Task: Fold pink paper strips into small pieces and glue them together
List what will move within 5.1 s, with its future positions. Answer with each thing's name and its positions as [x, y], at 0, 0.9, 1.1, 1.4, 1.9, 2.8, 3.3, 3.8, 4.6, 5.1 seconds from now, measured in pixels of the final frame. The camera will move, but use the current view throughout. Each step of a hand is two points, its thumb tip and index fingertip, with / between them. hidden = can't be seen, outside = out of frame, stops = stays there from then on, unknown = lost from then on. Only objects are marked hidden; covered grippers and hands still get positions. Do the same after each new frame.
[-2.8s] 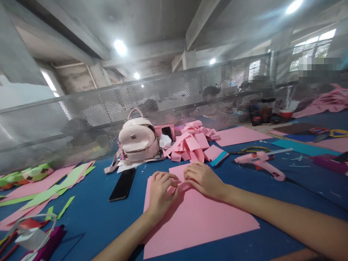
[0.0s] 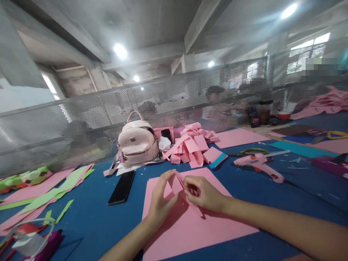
folded pink paper piece: [184, 191] [181, 187] [181, 187] [182, 188] [188, 191] [190, 196] [184, 189] [191, 192] stops
pink hot glue gun: [258, 162] [258, 162] [258, 162] [258, 162] [258, 162] [223, 188] [202, 199] [201, 184] stops
left hand: [176, 190]/[176, 173] [176, 190]/[176, 184] [176, 192]/[177, 183] [174, 192]/[172, 171] [178, 188]/[174, 174] [179, 191]/[175, 176] stops
right hand: [190, 194]/[192, 194] [187, 193]/[191, 196] [188, 193]/[191, 195] [187, 191]/[191, 194] [266, 173]/[275, 174] [222, 202]/[217, 201] [201, 202]/[212, 212] [204, 191]/[210, 197] [199, 191]/[206, 198] [201, 189]/[208, 199]

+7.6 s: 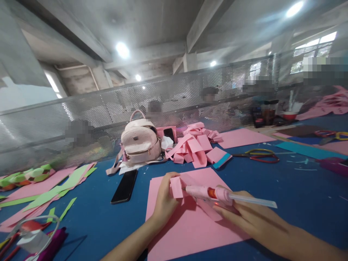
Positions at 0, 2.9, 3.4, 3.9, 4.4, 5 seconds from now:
folded pink paper piece: [196, 199] [193, 190] [197, 197] stops
pink hot glue gun: [215, 194] [219, 204] [212, 188] [209, 185] [232, 166] [263, 166]
right hand: [218, 206]/[204, 209] [219, 209]/[227, 225] [209, 195]/[219, 205] [207, 192]/[209, 199] [230, 172]/[238, 193] [266, 168]/[265, 174]

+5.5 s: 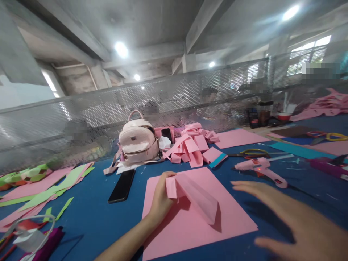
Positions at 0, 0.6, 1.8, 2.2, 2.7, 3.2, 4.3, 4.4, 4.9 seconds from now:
folded pink paper piece: [193, 194] [186, 186] [186, 185] [186, 185] [186, 185] [186, 187] [184, 197] [183, 203] [182, 213]
left hand: [177, 190]/[177, 177] [178, 188]/[175, 170] [172, 183]/[176, 175] [174, 184]/[177, 176] [174, 184]/[177, 177] [174, 184]/[177, 177] [169, 183]/[170, 169] [169, 183]/[170, 171] [170, 192]/[178, 176]
right hand: [251, 233]/[238, 188] [196, 186]/[184, 171] [194, 184]/[183, 172] [195, 185]/[181, 173] [196, 187]/[182, 175] [195, 187]/[182, 176] [201, 211]/[181, 184] [201, 209]/[181, 184] [197, 206]/[178, 184]

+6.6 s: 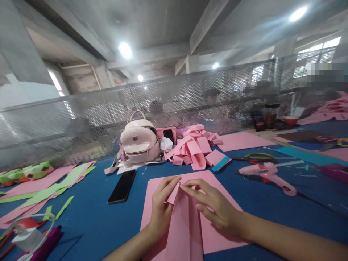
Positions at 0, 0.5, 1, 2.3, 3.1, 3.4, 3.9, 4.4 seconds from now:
folded pink paper piece: [184, 220] [183, 220] [189, 219] [194, 213] [194, 213] [193, 213] [195, 214] [195, 218]
left hand: [175, 194]/[183, 178] [173, 193]/[182, 175] [173, 204]/[188, 179] [177, 192]/[187, 186] [178, 192]/[188, 189] [179, 192]/[188, 191] [175, 199]/[187, 182] [179, 203]/[190, 181]
right hand: [197, 207]/[180, 186] [191, 200]/[182, 181] [189, 207]/[176, 181] [190, 186]/[186, 184] [189, 186]/[184, 181] [188, 186]/[185, 183] [189, 186]/[186, 186] [189, 190]/[186, 189]

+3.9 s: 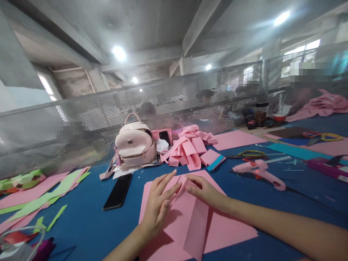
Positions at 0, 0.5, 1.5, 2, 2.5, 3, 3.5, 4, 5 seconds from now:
folded pink paper piece: [189, 215] [189, 219] [189, 219] [189, 220] [185, 223] [186, 227] [186, 227] [186, 228] [180, 227]
left hand: [169, 201]/[181, 183] [173, 205]/[184, 182] [177, 206]/[187, 184] [176, 200]/[185, 184] [177, 197]/[186, 187] [170, 197]/[186, 194] [177, 197]/[187, 196] [178, 198]/[187, 198] [178, 200]/[183, 193]
right hand: [183, 187]/[181, 187] [184, 190]/[181, 190] [184, 186]/[180, 192] [186, 190]/[177, 192] [183, 193]/[174, 194] [182, 195]/[172, 198] [183, 194]/[171, 196] [182, 194]/[171, 194] [184, 192]/[175, 192]

